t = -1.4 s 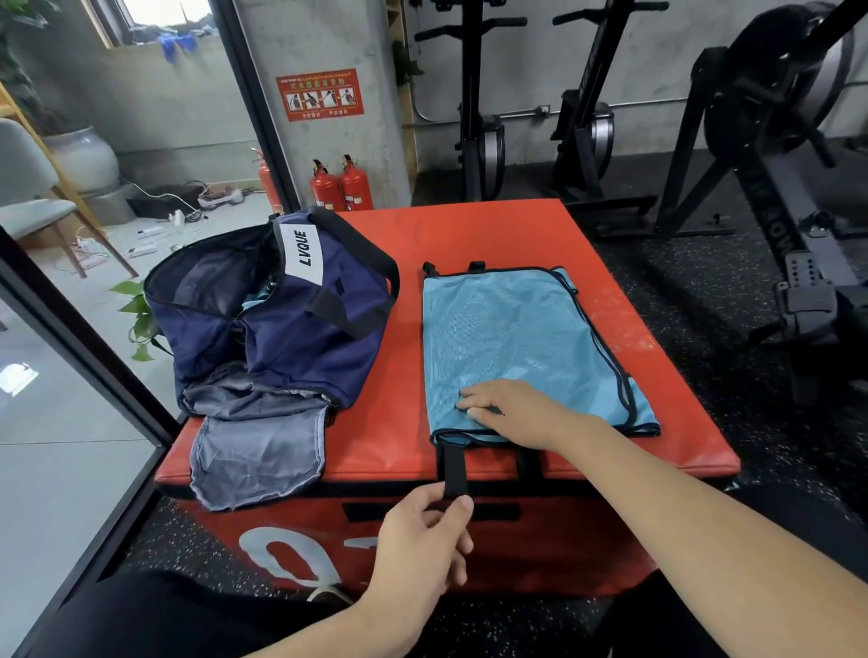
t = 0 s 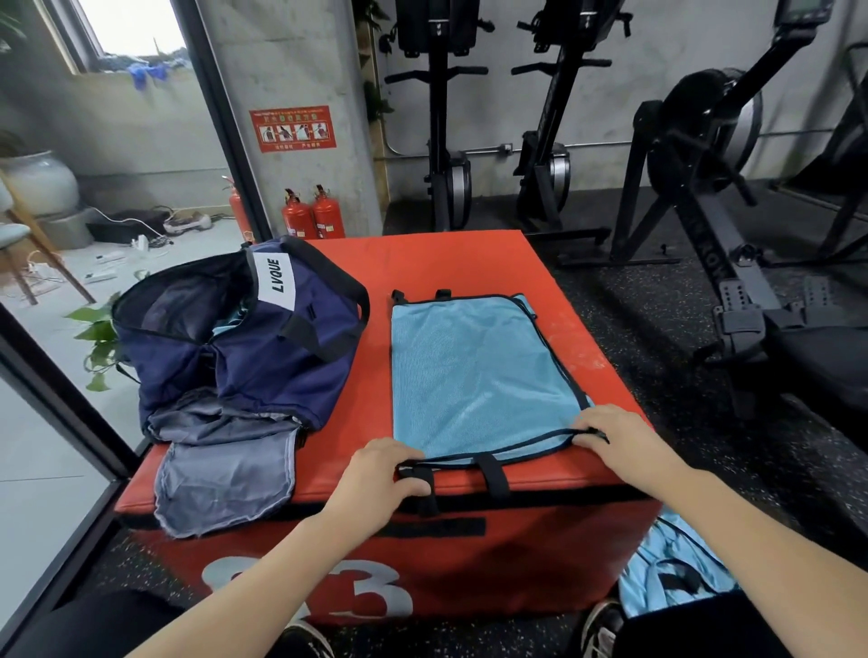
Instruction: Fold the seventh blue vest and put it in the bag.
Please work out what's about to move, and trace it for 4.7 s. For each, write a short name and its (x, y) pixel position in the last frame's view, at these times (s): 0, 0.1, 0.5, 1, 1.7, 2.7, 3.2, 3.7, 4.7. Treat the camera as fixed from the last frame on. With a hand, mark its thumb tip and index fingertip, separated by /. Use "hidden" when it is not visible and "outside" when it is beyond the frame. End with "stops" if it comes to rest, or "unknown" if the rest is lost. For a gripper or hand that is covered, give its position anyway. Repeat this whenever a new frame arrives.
light blue vest with black trim: (477, 380) (476, 380) (487, 424) (491, 420) (476, 420) (485, 418) (486, 418) (490, 417) (491, 394)
left hand: (428, 484)/(423, 451) (427, 484)/(428, 462) (407, 447)/(401, 455) (413, 365)/(407, 364) (436, 374)/(411, 347) (437, 377)/(432, 356) (439, 361)/(422, 341) (416, 358)/(415, 356) (492, 364)/(490, 346)
right hand: (576, 445)/(575, 440) (573, 440)/(576, 439) (577, 419)/(578, 424) (553, 362)/(555, 370) (451, 359)/(465, 356) (497, 380)/(499, 377) (503, 362)/(506, 361) (529, 361)/(527, 358) (535, 405)/(547, 405)

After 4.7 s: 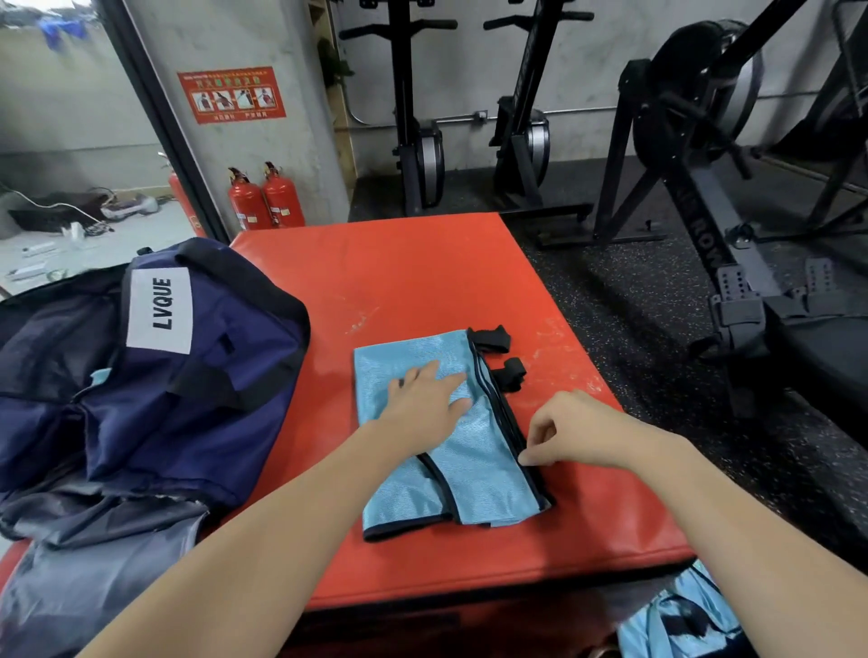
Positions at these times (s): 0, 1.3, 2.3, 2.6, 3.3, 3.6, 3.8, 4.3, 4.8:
light blue vest with black trim: (464, 441) (431, 431) (447, 424) (446, 417) (436, 423) (451, 412) (459, 398) (441, 387) (441, 377)
left hand: (466, 399)/(462, 371) (410, 525)/(397, 527) (393, 397)/(382, 401) (370, 404)/(365, 425) (400, 400)/(417, 391) (392, 401)/(411, 394) (413, 419)/(414, 415) (416, 440)/(429, 441) (421, 415)/(415, 421)
right hand: (520, 461)/(535, 460) (518, 484)/(514, 483) (495, 359)/(487, 358) (501, 360)/(497, 357) (440, 389)/(456, 401) (457, 420)/(490, 443) (498, 394)/(503, 397) (442, 461)/(448, 448) (468, 449)/(468, 420)

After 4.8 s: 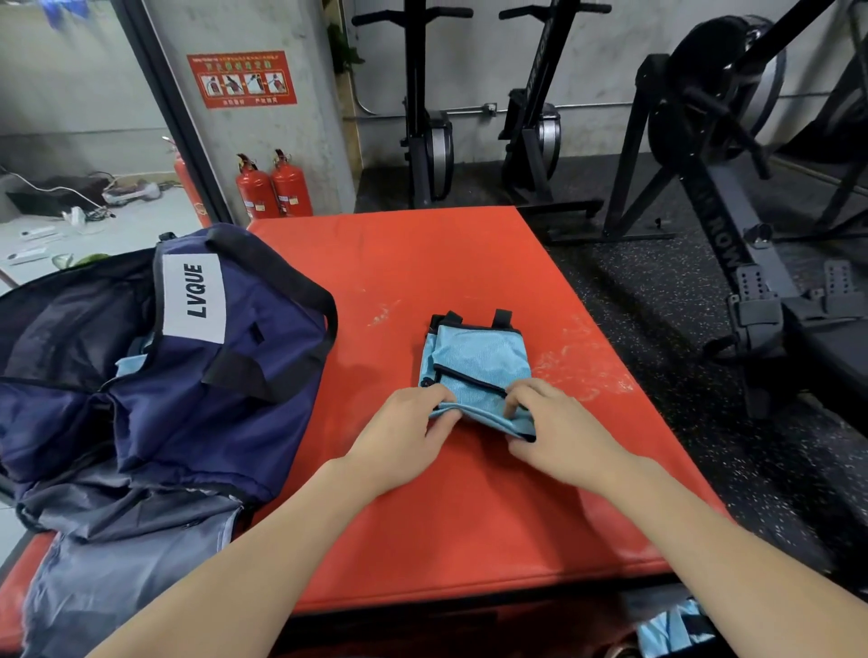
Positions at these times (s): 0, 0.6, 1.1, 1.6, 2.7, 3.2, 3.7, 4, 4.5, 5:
light blue vest with black trim: (477, 373) (484, 430) (488, 435) (509, 464) (377, 431) (52, 419) outside (15, 318) (98, 323) (16, 334)
left hand: (458, 411)/(452, 417) (449, 394)/(446, 396) (465, 417)/(477, 417) (487, 454)/(478, 482) (346, 401)/(362, 381) (95, 424)/(50, 378) outside (21, 336)/outside (99, 365)/(113, 330) (66, 358)/(82, 323)
right hand: (504, 446)/(504, 418) (507, 389)/(509, 386) (496, 389)/(509, 390) (492, 415)/(514, 399) (435, 428)/(431, 401) (245, 367)/(255, 368) (53, 324)/(45, 304) (151, 314)/(151, 287) (170, 338)/(192, 302) (136, 378)/(139, 336)

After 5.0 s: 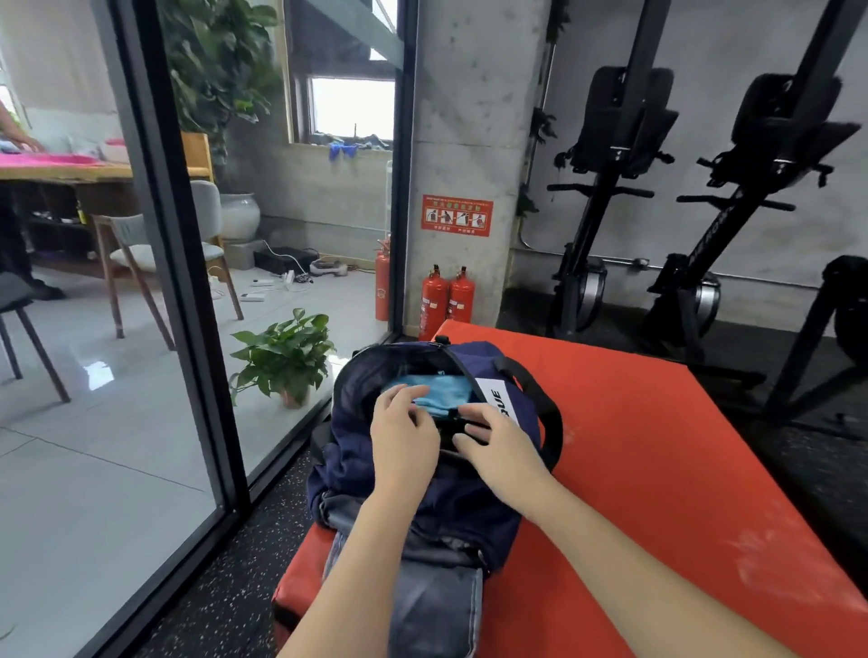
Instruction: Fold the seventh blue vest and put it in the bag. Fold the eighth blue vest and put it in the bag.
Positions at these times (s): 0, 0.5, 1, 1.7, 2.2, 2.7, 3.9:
left hand: (417, 410)/(430, 389) (728, 603)/(750, 582) outside outside outside outside outside
right hand: (457, 440)/(458, 409) (779, 638)/(776, 618) outside outside outside outside outside

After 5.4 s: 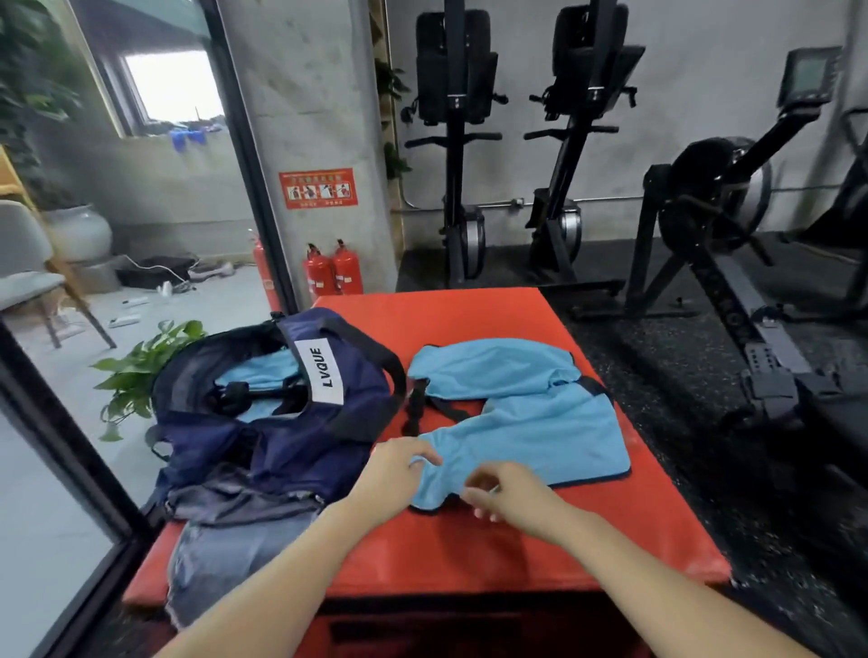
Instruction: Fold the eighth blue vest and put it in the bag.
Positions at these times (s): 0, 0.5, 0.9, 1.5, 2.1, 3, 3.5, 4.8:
light blue vest with black trim: (522, 414) (511, 415) (511, 406) (512, 452) (518, 452) (514, 428) (518, 449) (507, 448)
left hand: (408, 468)/(433, 467) (462, 480)/(457, 483) (436, 458)/(442, 453) (409, 548)/(438, 552) (436, 374)/(449, 364) (437, 319)/(441, 322) (431, 445)/(439, 439) (394, 498)/(424, 486)
right hand: (462, 497)/(468, 497) (502, 502)/(511, 480) (548, 466)/(547, 463) (609, 558)/(622, 544) (560, 370)/(566, 385) (562, 332)/(555, 331) (617, 452)/(609, 447) (607, 494)/(585, 483)

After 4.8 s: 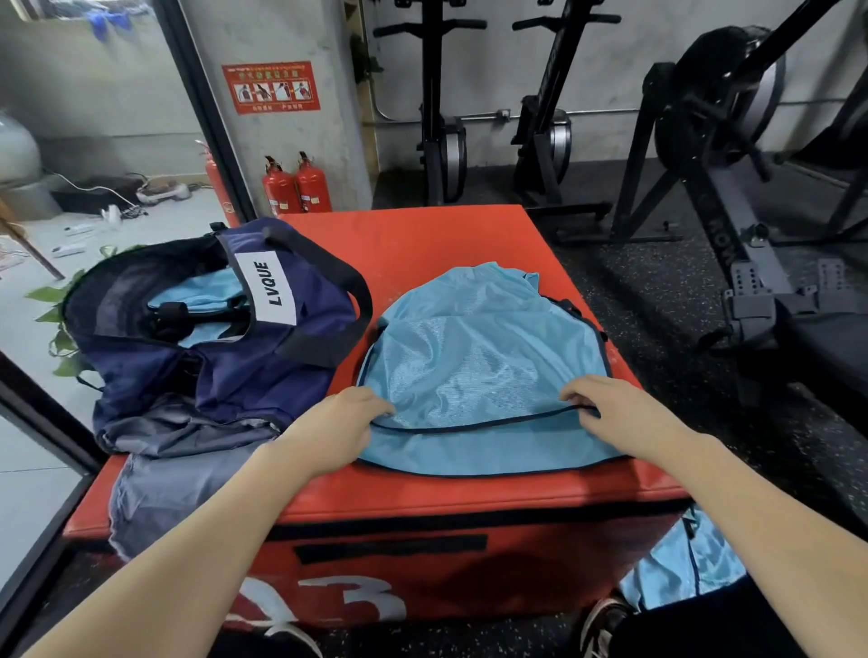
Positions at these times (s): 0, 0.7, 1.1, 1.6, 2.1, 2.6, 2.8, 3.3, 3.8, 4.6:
light blue vest with black trim: (481, 369) (486, 375) (489, 377) (488, 361) (526, 268) (541, 80) (523, 149) (483, 277) (480, 348) (482, 257)
left hand: (360, 423)/(393, 409) (337, 449)/(369, 452) (386, 482)/(378, 463) (344, 435)/(367, 434) (326, 180)/(331, 156) unknown
right hand: (584, 413)/(562, 402) (622, 437)/(604, 446) (609, 456)/(600, 455) (623, 435)/(604, 429) (733, 184)/(731, 168) unknown

